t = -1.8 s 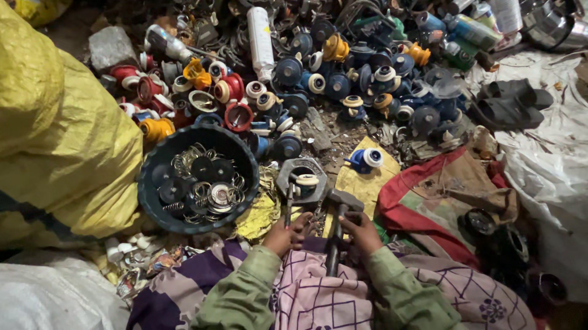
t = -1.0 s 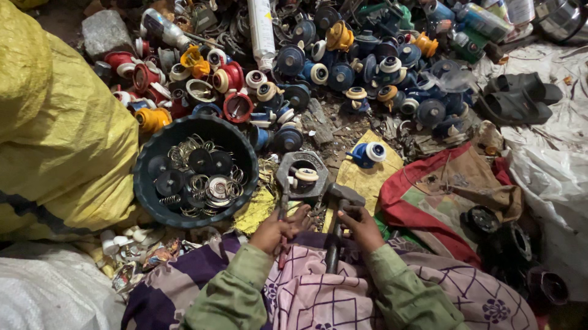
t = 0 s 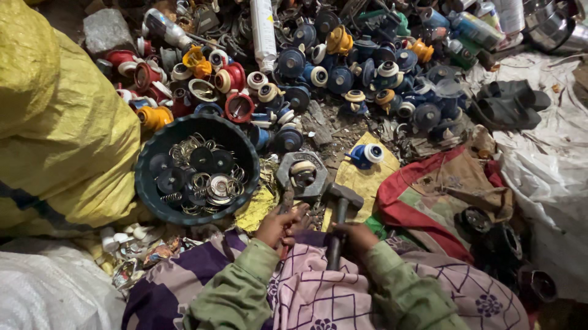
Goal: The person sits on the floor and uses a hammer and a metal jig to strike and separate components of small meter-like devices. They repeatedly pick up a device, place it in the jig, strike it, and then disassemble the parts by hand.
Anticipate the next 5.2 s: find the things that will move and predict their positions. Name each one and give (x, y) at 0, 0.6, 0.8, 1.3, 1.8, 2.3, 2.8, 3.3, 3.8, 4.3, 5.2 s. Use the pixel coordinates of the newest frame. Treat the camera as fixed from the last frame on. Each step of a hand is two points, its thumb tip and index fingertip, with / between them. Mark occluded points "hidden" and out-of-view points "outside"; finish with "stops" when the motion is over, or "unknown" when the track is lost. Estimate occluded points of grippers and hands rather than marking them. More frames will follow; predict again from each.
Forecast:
metal hammer: (341, 215) (355, 185) (358, 182) (351, 183) (335, 182) (363, 211) (360, 212) stops
red-handled pliers: (286, 207) (292, 204) (294, 204) (292, 201) (290, 201) (294, 200) (304, 203) (309, 222) (306, 223) (301, 223) (321, 241)
small blue regulator body: (301, 173) (304, 182) (304, 182) (301, 178) (300, 176) (307, 179) (324, 184) (338, 207) (335, 208) (326, 209) (338, 207)
coiled metal spring and rings: hidden hidden hidden hidden hidden hidden hidden hidden (346, 209) (351, 212) (353, 223)
left hand: (294, 214)/(297, 209) (294, 203)/(299, 214) (294, 201)/(300, 214) (293, 204)/(296, 210) (295, 208)/(298, 209) (297, 227)/(293, 197) (301, 233)/(303, 200) (300, 245)/(312, 213) (299, 252)/(308, 217) (292, 248)/(300, 215) (312, 243)/(316, 212)
right hand: (334, 223)/(335, 230) (347, 224)/(359, 202) (348, 218)/(362, 192) (345, 218)/(362, 194) (335, 217)/(347, 189) (355, 217)/(358, 209) (345, 222)/(356, 213) (349, 198)/(345, 202) (341, 215)/(341, 203) (351, 213)/(349, 205) (350, 200)/(349, 207)

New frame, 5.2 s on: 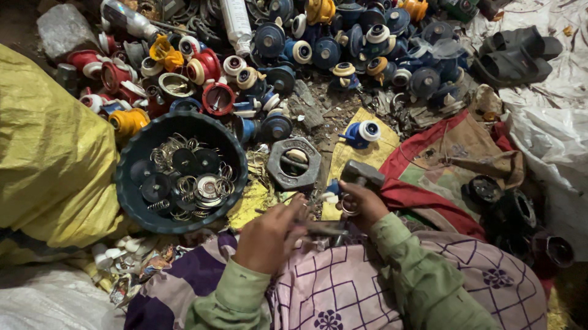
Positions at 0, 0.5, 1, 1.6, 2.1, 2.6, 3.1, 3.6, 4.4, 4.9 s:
red-handled pliers: (317, 228) (237, 231) stops
small blue regulator body: (332, 191) (318, 200) (312, 208) (311, 207) (284, 197) (294, 204) (293, 196) (291, 188) hidden hidden
coiled metal spring and rings: (349, 205) (340, 213) (334, 222) (329, 214) (320, 206) (272, 182) hidden hidden hidden hidden
cream plastic ring: (297, 156) (297, 156) (297, 156) (297, 156) (297, 156) hidden hidden hidden (290, 156) (273, 187)
left hand: (303, 238)/(304, 204) (319, 224)/(294, 198) (312, 215)/(303, 203) (301, 208)/(298, 200) (265, 194)/(269, 195) (287, 193)/(288, 193) (285, 188)/(285, 187) (283, 183)/(283, 187) (324, 220)/(316, 216) (324, 219)/(314, 208)
right hand: (344, 182)/(343, 189) (339, 194)/(324, 184) (329, 202)/(313, 196) (320, 218)/(314, 201) (337, 206)/(312, 187) (283, 194)/(265, 159) (237, 169)/(225, 143) (300, 157)/(299, 140) (292, 158)/(300, 144) (278, 179)/(269, 174)

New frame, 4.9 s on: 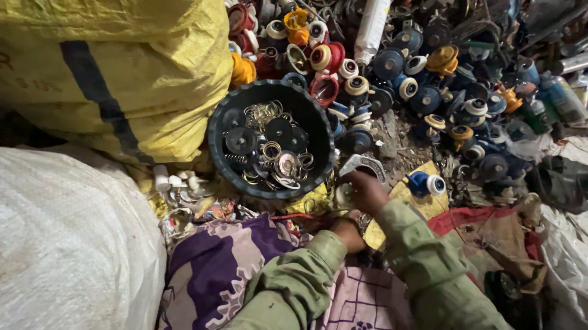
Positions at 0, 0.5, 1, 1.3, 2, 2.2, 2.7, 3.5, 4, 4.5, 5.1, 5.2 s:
small blue regulator body: hidden hidden hidden hidden (357, 235) (357, 249) (362, 254) (369, 261) (375, 215) (389, 214) (397, 226) (397, 226)
cream plastic ring: (345, 194) (325, 200) (300, 207) (346, 190) hidden hidden hidden hidden hidden hidden hidden hidden
shiny brass ring: hidden hidden hidden hidden hidden hidden hidden (382, 169) (286, 163) stops
left hand: (363, 244)/(354, 229) (370, 255)/(363, 228) (380, 250)/(369, 208) (374, 251)/(361, 210) (357, 226)/(351, 226) (357, 236)/(355, 236) (385, 252)/(382, 240) (372, 249)/(366, 243) (365, 206)/(363, 207) (372, 208)/(376, 206) (385, 231)/(380, 222) (382, 225)/(378, 220)
right hand: (349, 189)/(342, 180) (336, 198)/(322, 191) (312, 201)/(287, 190) (362, 195)/(355, 173) outside outside (337, 212)/(334, 200) (391, 178)/(386, 167) (404, 227)/(386, 222) (400, 223)/(391, 210) (416, 220)/(393, 213) (415, 220)/(393, 215)

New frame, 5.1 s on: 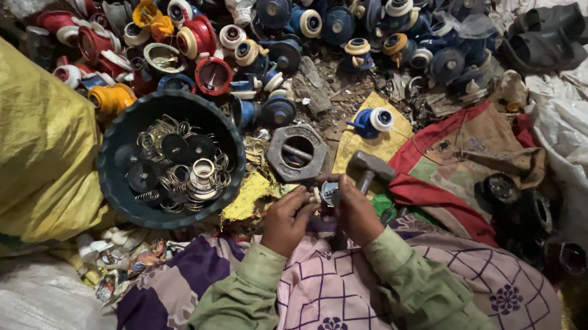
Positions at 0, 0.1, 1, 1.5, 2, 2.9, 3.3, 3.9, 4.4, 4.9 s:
red-handled pliers: hidden hidden (266, 222) (271, 209) (279, 236) (306, 233) (296, 221) (310, 228) stops
small blue regulator body: (328, 193) (327, 194) (344, 187) (336, 189) (342, 181) (332, 179) (321, 176) (338, 177) (335, 182) (334, 184)
left hand: (314, 205)/(309, 196) (309, 201)/(308, 194) (251, 235)/(247, 234) (264, 223)/(253, 219) (282, 250)/(293, 226) (309, 249)/(302, 205) (289, 224)/(300, 226) (301, 249)/(311, 224) (306, 258)/(304, 206) (300, 249)/(302, 213)
right hand: (345, 179)/(322, 180) (344, 179)/(322, 183) (356, 177)/(344, 177) (355, 181)/(343, 180) (363, 171)/(348, 175) (347, 180)/(341, 177) (342, 182)/(335, 172) (352, 173)/(343, 169) (354, 171)/(342, 183) (345, 175)/(338, 182)

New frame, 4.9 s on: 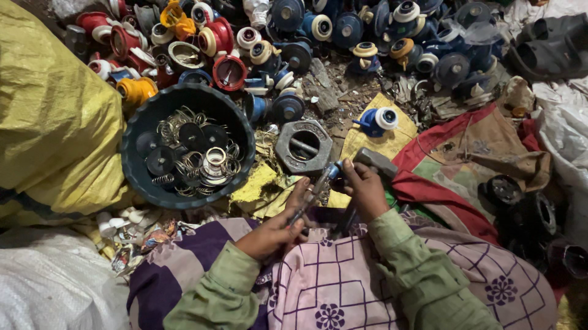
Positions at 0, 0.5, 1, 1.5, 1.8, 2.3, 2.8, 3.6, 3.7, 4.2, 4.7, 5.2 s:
metal hammer: (369, 180) (369, 180) (369, 180) (369, 180) (369, 180) (365, 184) (369, 179) (295, 170) (279, 176) (315, 170) (336, 156) (356, 190)
red-handled pliers: (308, 202) (307, 203) (306, 199) (308, 201) (305, 201) (271, 190) (266, 197) (274, 202) (274, 200) (274, 207) (279, 205) (256, 224)
small blue regulator body: (335, 170) (335, 173) (339, 176) (334, 174) (331, 173) (281, 152) (270, 161) (272, 169) (272, 170) (273, 174) (272, 167) (272, 167)
left hand: (301, 224)/(305, 195) (293, 219)/(306, 212) (291, 214)/(306, 207) (291, 218)/(309, 222) (292, 218)/(304, 207) (297, 217)/(283, 201) (293, 218)/(277, 208) (299, 225)/(275, 209) (300, 229)/(280, 210) (304, 234)/(288, 206) (299, 224)/(280, 204) (289, 232)/(267, 227)
right hand: (347, 164)/(340, 171) (350, 162)/(340, 170) (355, 160)/(340, 173) (346, 165)/(338, 172) (341, 168)/(336, 173) (354, 182)/(365, 188) (357, 186)/(351, 191) (313, 198)/(310, 168) (304, 203)/(292, 173) (320, 207)/(321, 198) (336, 194)/(345, 157) (346, 194)/(341, 189)

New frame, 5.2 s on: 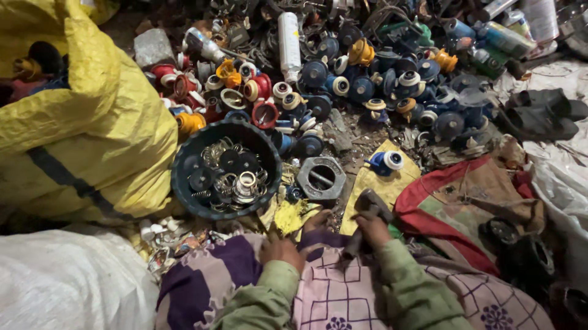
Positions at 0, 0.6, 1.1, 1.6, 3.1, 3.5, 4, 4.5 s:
red-handled pliers: (278, 237) (297, 251) hidden hidden hidden hidden hidden hidden
small blue regulator body: (294, 193) (296, 192) (323, 213) (327, 205) (333, 211) (336, 210) stops
left hand: (306, 247)/(286, 243) (288, 198)/(285, 188) (318, 221)/(318, 210) (316, 211)/(314, 210) (320, 210)/(324, 217) (334, 219)/(323, 197) (325, 209)/(325, 196) (321, 211)/(326, 201)
right hand: (356, 221)/(352, 217) (344, 205)/(351, 204) (344, 196)/(325, 202) (335, 207)/(333, 195) (343, 196)/(331, 195) (345, 194)/(331, 198) (342, 199)/(331, 207) (348, 195)/(334, 201)

